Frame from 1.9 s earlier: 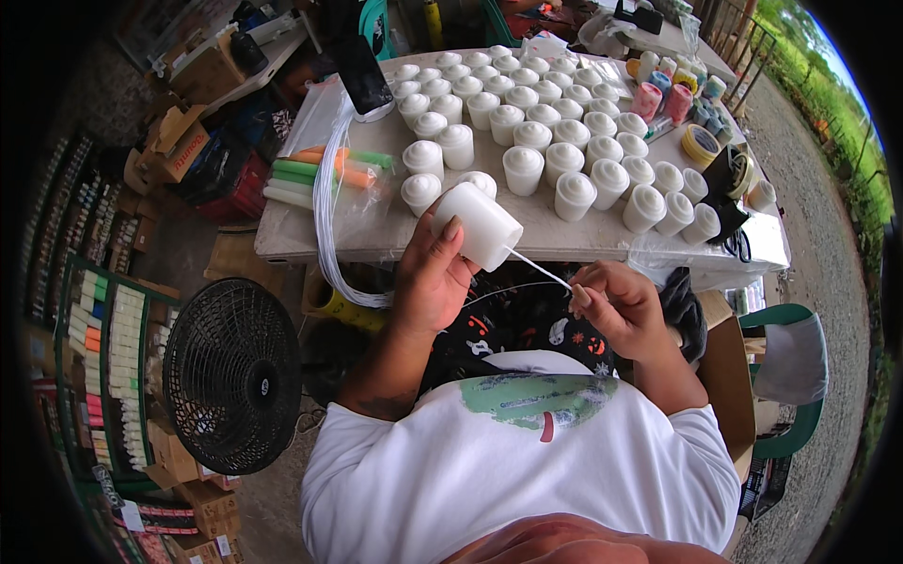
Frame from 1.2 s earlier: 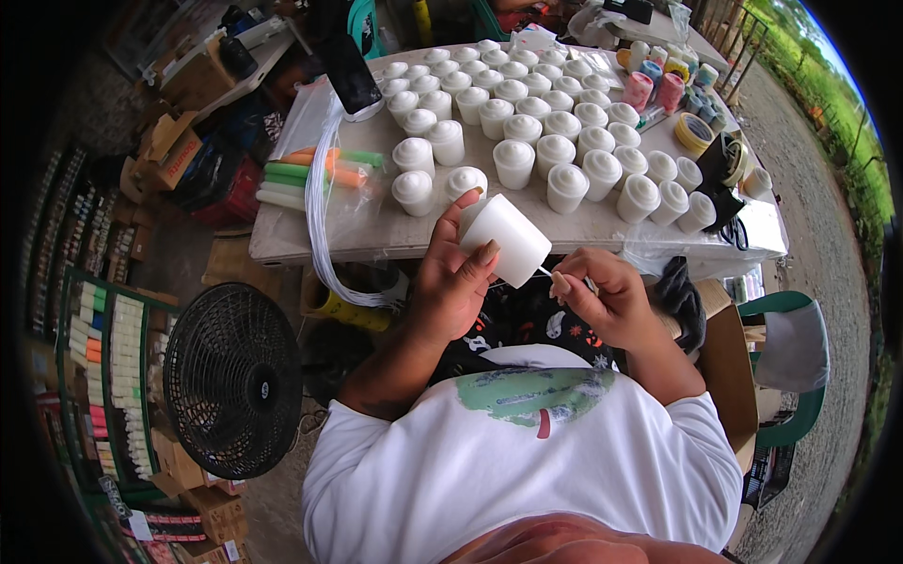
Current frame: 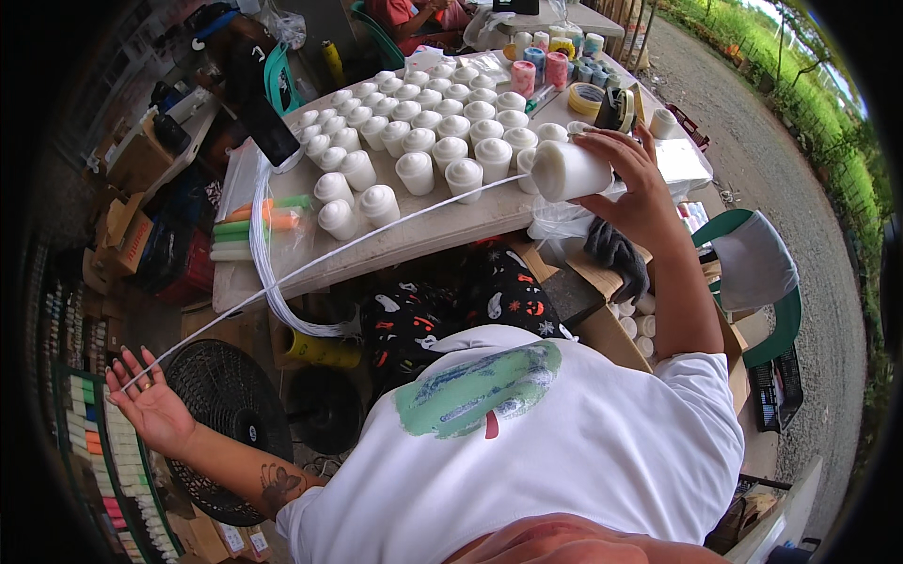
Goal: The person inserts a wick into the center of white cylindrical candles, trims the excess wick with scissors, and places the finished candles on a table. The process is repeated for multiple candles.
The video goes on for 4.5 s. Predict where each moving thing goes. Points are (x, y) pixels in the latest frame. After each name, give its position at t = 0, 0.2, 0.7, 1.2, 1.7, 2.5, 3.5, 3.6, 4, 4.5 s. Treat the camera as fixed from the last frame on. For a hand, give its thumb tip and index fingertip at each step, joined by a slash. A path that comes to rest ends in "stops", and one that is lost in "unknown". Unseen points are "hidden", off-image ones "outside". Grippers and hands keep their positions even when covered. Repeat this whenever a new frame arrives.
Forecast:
white cylindrical candle: (570, 169) (623, 161) (423, 281) (431, 297) (425, 281) (410, 273) (412, 274) (412, 274) (413, 274) (418, 284)
long white wick: (317, 259) (347, 254) hidden hidden hidden hidden hidden hidden hidden hidden
left hand: (111, 393)/(110, 361) (131, 403)/(127, 384) (408, 308)/(391, 257) (404, 341)/(373, 282) (441, 307)/(418, 255) (416, 294)/(391, 245) (430, 296)/(398, 249) unknown
right hand: (579, 200)/(577, 143) (616, 192)/(623, 142) (451, 287)/(418, 257) (457, 295)/(423, 274) (451, 272)/(433, 255) (452, 277)/(441, 274) (445, 268)/(441, 258) (445, 267)/(441, 258) (447, 271)/(441, 261) (452, 270)/(438, 259)

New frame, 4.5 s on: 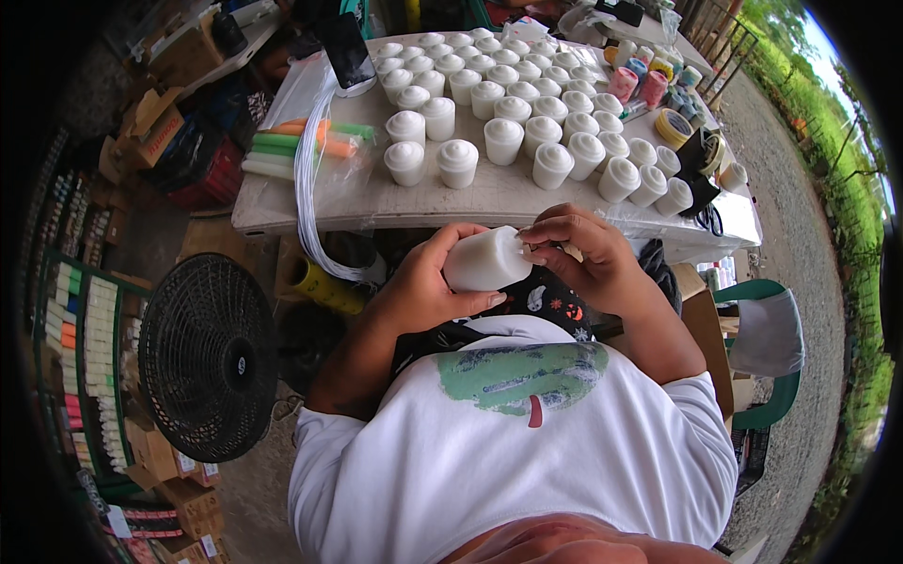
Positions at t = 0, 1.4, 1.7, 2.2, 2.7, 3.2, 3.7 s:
white cylindrical candle: (487, 261) (498, 277) (494, 263) (489, 261) (489, 265) (488, 270) (483, 265)
left hand: (498, 300)/(489, 238) (498, 321)/(503, 255) (501, 299)/(494, 238) (499, 287)/(486, 229) stops
right hand: (536, 258)/(528, 243) (531, 269)/(530, 269) (541, 244)/(526, 227) (524, 252)/(505, 224) (532, 244)/(507, 229) (519, 257)/(502, 241) (516, 255)/(501, 237)

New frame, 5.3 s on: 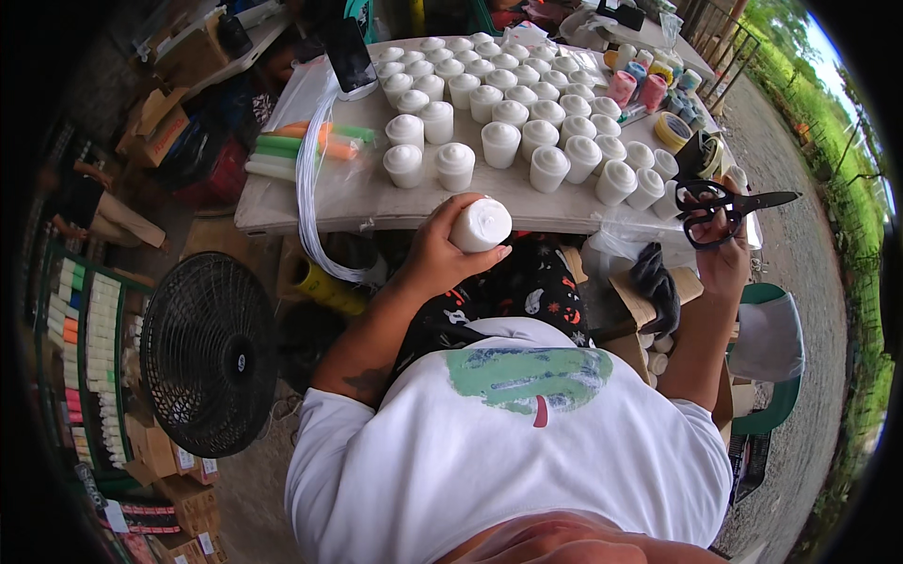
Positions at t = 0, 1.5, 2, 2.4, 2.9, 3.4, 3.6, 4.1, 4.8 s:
white cylindrical candle: (481, 226) (489, 229) (488, 227) (401, 167) (376, 151) (376, 170) (379, 171) (420, 209) (366, 101)
long white wick: hidden hidden hidden (425, 236) (407, 231) (430, 191) (430, 192) hidden hidden
scissors with dark blue handles: (731, 207) (657, 265) (595, 219) (539, 251) (496, 254) (476, 237) (472, 234) (564, 209) (573, 254)
left hand: (499, 252)/(487, 203) (496, 251)/(494, 200) (499, 251)/(492, 199) (391, 156)/(416, 146) (332, 147)/(388, 123) (321, 176)/(393, 130) (326, 174)/(397, 135) (441, 217)/(409, 172) (356, 99)/(363, 83)
right hand: (720, 227)/(720, 186) (560, 267)/(585, 212) (557, 261)/(577, 200) (562, 291)/(519, 267) (550, 258)/(475, 292) (512, 247)/(452, 266) (496, 254)/(454, 264) (544, 243)/(544, 203) (558, 275)/(565, 237)

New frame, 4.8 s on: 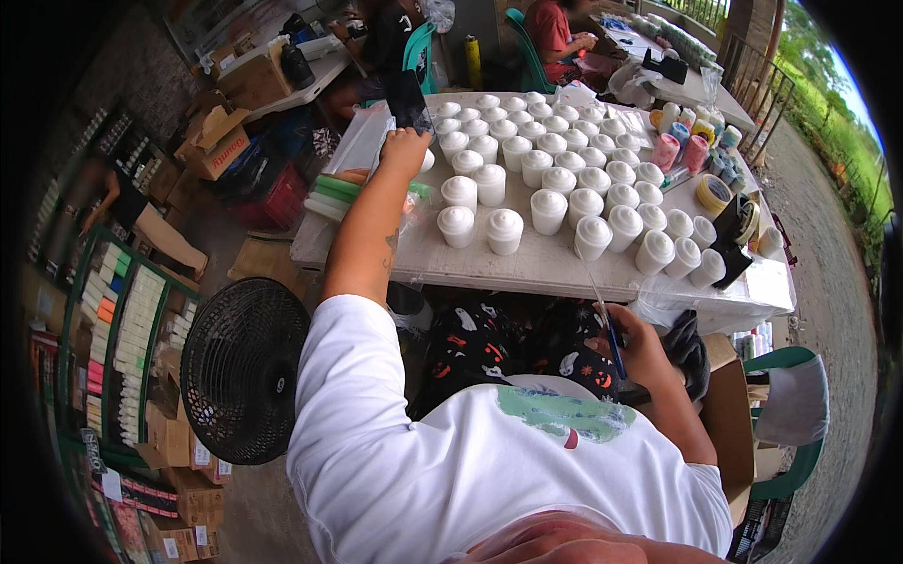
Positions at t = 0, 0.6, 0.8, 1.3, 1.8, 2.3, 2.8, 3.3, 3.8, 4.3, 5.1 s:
long white wick: hidden (399, 241) (457, 302) (548, 358) (556, 366) (552, 354) (559, 335) (571, 330) (573, 330) (576, 330) (570, 326)
scissors with dark blue handles: (608, 324) (563, 263) (555, 258) (565, 264) stops
left hand: (411, 156)/(418, 140) (386, 163)/(403, 140) (346, 292)/(426, 230) (366, 286)/(451, 237) outside (320, 550)/(339, 554) (484, 261)/(482, 218) (440, 159)/(453, 130) (445, 166)/(455, 139) (440, 166)/(459, 143) (494, 161)/(481, 135)
right hand: (592, 345)/(601, 309) (575, 293)/(575, 268) (544, 301)/(546, 257) (574, 313)/(560, 316) (574, 313)/(566, 320) (559, 309)/(551, 314) (596, 299)/(586, 294) (647, 295)/(639, 289) (642, 301)/(635, 297) (646, 300)/(639, 296) (631, 303)/(625, 299)

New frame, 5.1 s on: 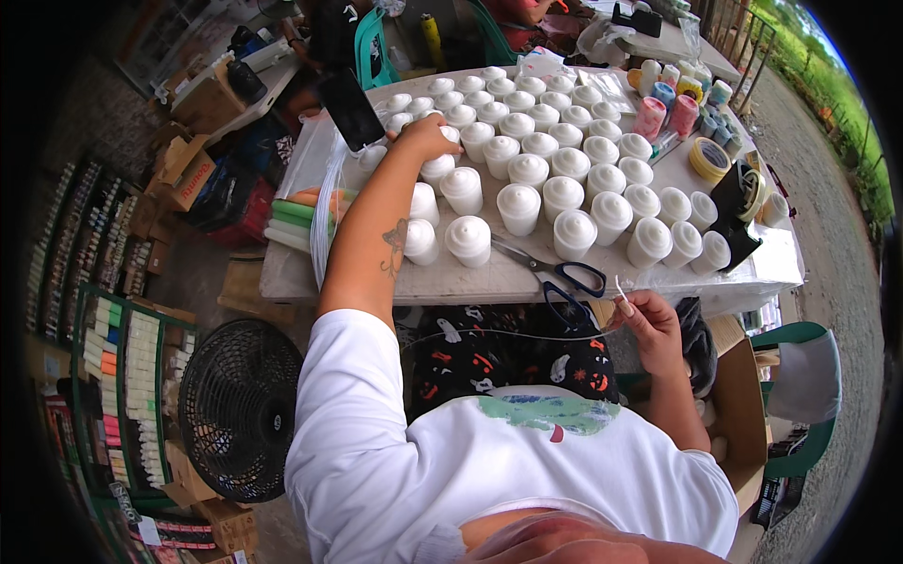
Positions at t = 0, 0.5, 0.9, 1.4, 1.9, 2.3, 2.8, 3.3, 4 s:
white cylindrical candle: (447, 140) (408, 179) (383, 339) (410, 310) (451, 275) (443, 284) (448, 275) (450, 330) (471, 350)
long white wick: (557, 338) (545, 349) (543, 361) (541, 351) (544, 359) (544, 362) (530, 396) (519, 386) (509, 384)
left hand: (458, 152)/(441, 124) (438, 179)/(389, 122) (445, 295)/(363, 246) (461, 299)/(395, 245) (477, 279)/(441, 238) (469, 291)/(419, 244) (476, 264)/(448, 233) (423, 275)/(465, 262) (458, 305)/(463, 278)
right hand: (625, 308)/(618, 302) (619, 323)/(610, 315) (620, 338)/(613, 330) (608, 330)/(599, 324) (597, 333)/(583, 327) (594, 337)/(582, 330) (560, 349)/(556, 349) (520, 358)/(523, 362) (514, 349)/(521, 347)

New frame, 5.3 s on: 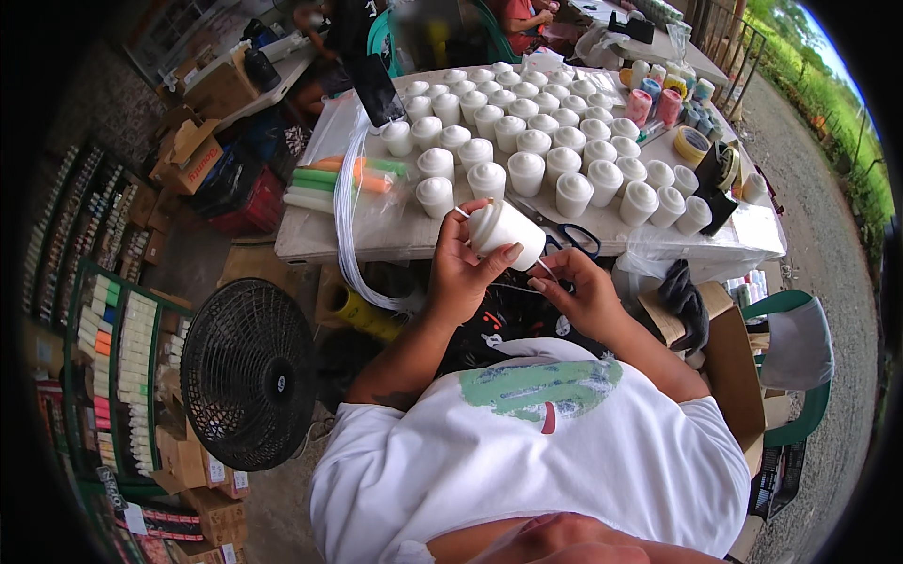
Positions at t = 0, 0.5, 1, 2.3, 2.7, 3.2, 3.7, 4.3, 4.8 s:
white cylindrical candle: (506, 234) (535, 254) (672, 260) (519, 303) (516, 287) (518, 290) (519, 287) (523, 294) (519, 301)
long white wick: (545, 269) (483, 229) (407, 217) hidden (551, 277) (555, 278) (554, 286) (550, 279) (547, 282)
left hand: (515, 251)/(489, 203) (502, 231)/(519, 196) (148, 193)/(166, 157) (513, 336)/(513, 261) (521, 313)/(519, 262) (524, 317)/(522, 264) (521, 316)/(521, 261) (529, 321)/(525, 268) (523, 328)/(523, 278)
right hand: (539, 280)/(542, 264) (522, 292)/(540, 226) (668, 298)/(674, 233) (536, 321)/(523, 279) (584, 276)/(569, 255) (573, 280)/(549, 267) (576, 283)/(568, 280) (564, 290)/(552, 272) (556, 287)/(552, 278)

